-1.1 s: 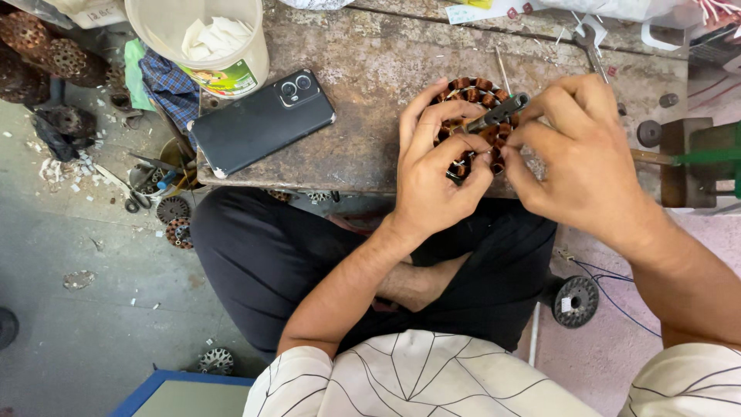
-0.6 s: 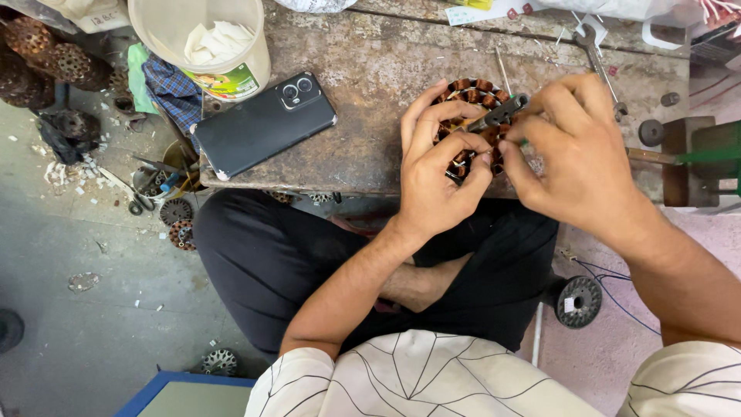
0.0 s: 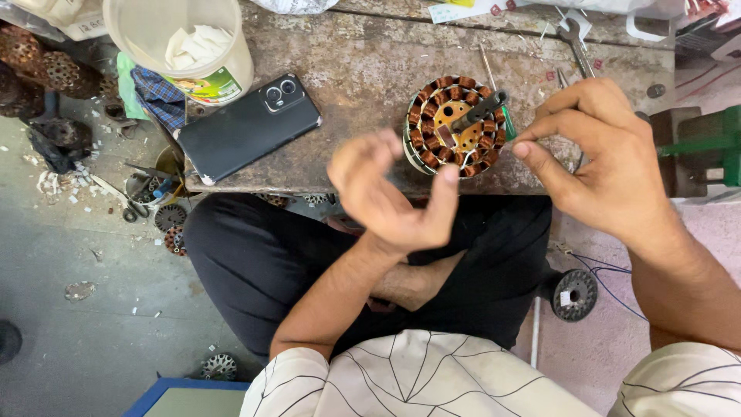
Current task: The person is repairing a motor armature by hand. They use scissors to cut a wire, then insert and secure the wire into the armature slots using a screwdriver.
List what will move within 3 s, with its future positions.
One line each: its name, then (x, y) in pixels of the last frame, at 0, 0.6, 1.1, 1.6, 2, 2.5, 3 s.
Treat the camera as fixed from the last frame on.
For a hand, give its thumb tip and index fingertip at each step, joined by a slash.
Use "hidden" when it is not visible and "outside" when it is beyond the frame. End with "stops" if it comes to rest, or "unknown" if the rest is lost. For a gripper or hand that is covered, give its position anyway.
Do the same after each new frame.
thin copper wire lead: (505, 146) (522, 143) (519, 146) (512, 173) (514, 162) (536, 143) (542, 158)
left hand: (441, 165)/(387, 149) (500, 160)/(506, 147) (503, 164)/(507, 150) (499, 165)/(510, 150) (496, 162)/(506, 147) (507, 151)/(513, 143) (526, 165)/(535, 153)
right hand: (521, 148)/(530, 135) (535, 139)/(542, 127) (528, 145)/(535, 134) (516, 193)/(522, 178) (526, 171)/(535, 160) (563, 143)/(573, 132) unknown

